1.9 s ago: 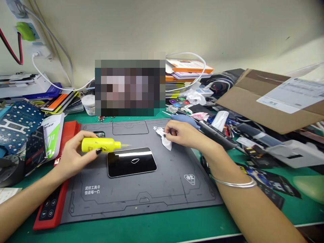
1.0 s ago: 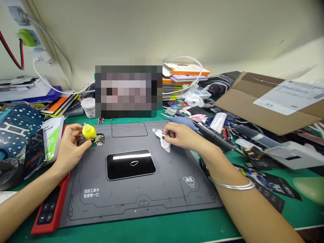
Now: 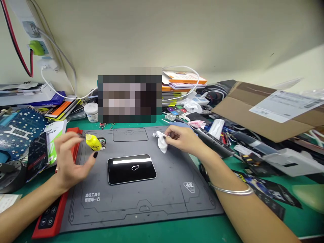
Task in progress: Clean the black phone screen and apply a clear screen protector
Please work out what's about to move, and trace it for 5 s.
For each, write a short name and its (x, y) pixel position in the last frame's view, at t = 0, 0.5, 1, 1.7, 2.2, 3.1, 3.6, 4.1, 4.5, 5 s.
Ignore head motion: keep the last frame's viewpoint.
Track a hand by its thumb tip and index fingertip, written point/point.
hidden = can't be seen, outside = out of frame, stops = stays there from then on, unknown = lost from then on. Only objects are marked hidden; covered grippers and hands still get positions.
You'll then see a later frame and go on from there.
white cleaning wipe: (162, 142) (160, 141) (143, 154) (147, 145) (147, 144) (156, 156) (134, 186) (144, 162) (139, 170) (144, 162)
left hand: (94, 152)/(86, 140) (101, 159)/(98, 167) (111, 187)/(114, 161) (111, 180)/(110, 168) (112, 181)/(108, 170) (112, 176)/(107, 169) (114, 178)/(108, 169) (114, 181)/(106, 170) stops
right hand: (165, 138)/(167, 139) (162, 136)/(163, 138) (149, 154)/(150, 155) (151, 144)/(152, 145) (152, 142)/(153, 144) (162, 156)/(164, 159) (141, 184)/(139, 192) (152, 161)/(149, 165) (147, 197)/(137, 174) (138, 230)/(135, 173)

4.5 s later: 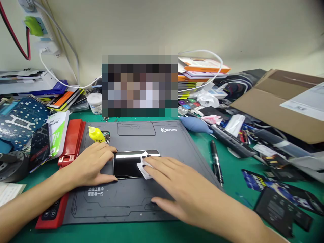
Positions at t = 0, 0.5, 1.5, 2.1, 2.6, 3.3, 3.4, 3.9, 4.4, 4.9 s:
white cleaning wipe: (144, 166) (150, 157) (136, 163) (149, 149) (141, 152) (147, 158) (150, 156) (155, 164) (157, 159) (159, 153)
right hand: (153, 195)/(143, 170) (142, 226)/(140, 169) (139, 220)/(134, 171) (140, 200)/(141, 160) (148, 168)/(140, 167) (149, 156)/(151, 161) (153, 152)/(153, 159) (152, 157)/(157, 162) (153, 152)/(157, 158) (161, 148)/(159, 152)

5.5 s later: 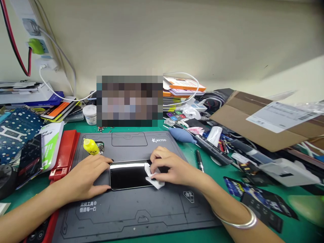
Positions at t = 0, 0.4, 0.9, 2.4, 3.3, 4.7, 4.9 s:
white cleaning wipe: (153, 178) (152, 170) (151, 165) (128, 165) (132, 173) (115, 181) (124, 163)
right hand: (149, 175)/(153, 175) (149, 167)/(156, 168) (148, 170)/(159, 165) (135, 210)/(129, 177) (137, 201)/(130, 179) (125, 233)/(116, 186) (124, 215)/(119, 175)

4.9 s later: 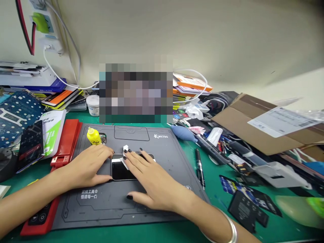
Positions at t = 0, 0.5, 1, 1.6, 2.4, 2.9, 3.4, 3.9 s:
white cleaning wipe: (126, 155) (116, 168) (124, 164) (136, 151) (134, 149) (135, 150) (126, 156) (139, 146)
left hand: (110, 176)/(112, 161) (110, 175)/(112, 161) (109, 175)/(112, 160) (109, 176)/(112, 160) (110, 175)/(114, 158) (111, 176)/(114, 159) (111, 177)/(114, 159) (111, 192)/(124, 166)
right hand: (124, 203)/(119, 166) (124, 219)/(116, 174) (130, 209)/(121, 172) (137, 187)/(131, 159) (134, 188)/(129, 160) (134, 189)/(130, 161) (131, 204)/(125, 168) (142, 179)/(139, 153)

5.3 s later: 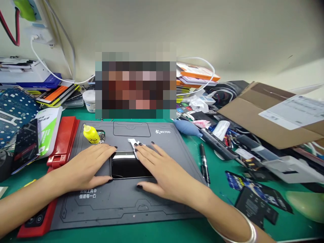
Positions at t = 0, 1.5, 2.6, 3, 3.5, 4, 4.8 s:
white cleaning wipe: (134, 144) (137, 145) (113, 157) (111, 161) (149, 158) (150, 155) (147, 149)
left hand: (109, 176)/(118, 153) (109, 175)/(115, 153) (109, 178)/(116, 147) (108, 178)/(116, 146) (108, 176)/(115, 145) (106, 175)/(115, 145) (103, 170)/(114, 145)
right hand: (136, 188)/(129, 158) (137, 187)/(133, 158) (115, 211)/(108, 167) (118, 229)/(109, 176) (121, 220)/(134, 170) (119, 210)/(134, 167) (118, 203)/(134, 157)

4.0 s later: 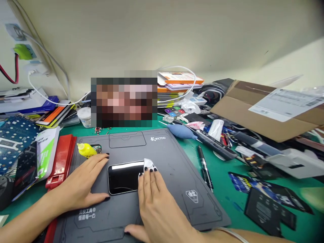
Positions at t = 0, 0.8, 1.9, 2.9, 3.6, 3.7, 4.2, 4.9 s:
white cleaning wipe: (148, 165) (145, 159) (152, 163) (149, 168) (153, 163) (150, 168) (145, 164) (139, 161)
left hand: (105, 191)/(111, 160) (102, 187)/(110, 160) (108, 193)/(111, 165) (109, 192)/(112, 165) (108, 191)/(112, 166) (109, 192)/(111, 166) (108, 192)/(112, 166) (116, 190)/(113, 168)
right hand: (121, 230)/(134, 179) (120, 222)/(133, 169) (131, 216)/(143, 172) (127, 230)/(140, 176) (129, 216)/(142, 171) (127, 230)/(138, 177) (131, 221)/(139, 176) (145, 184)/(137, 167)

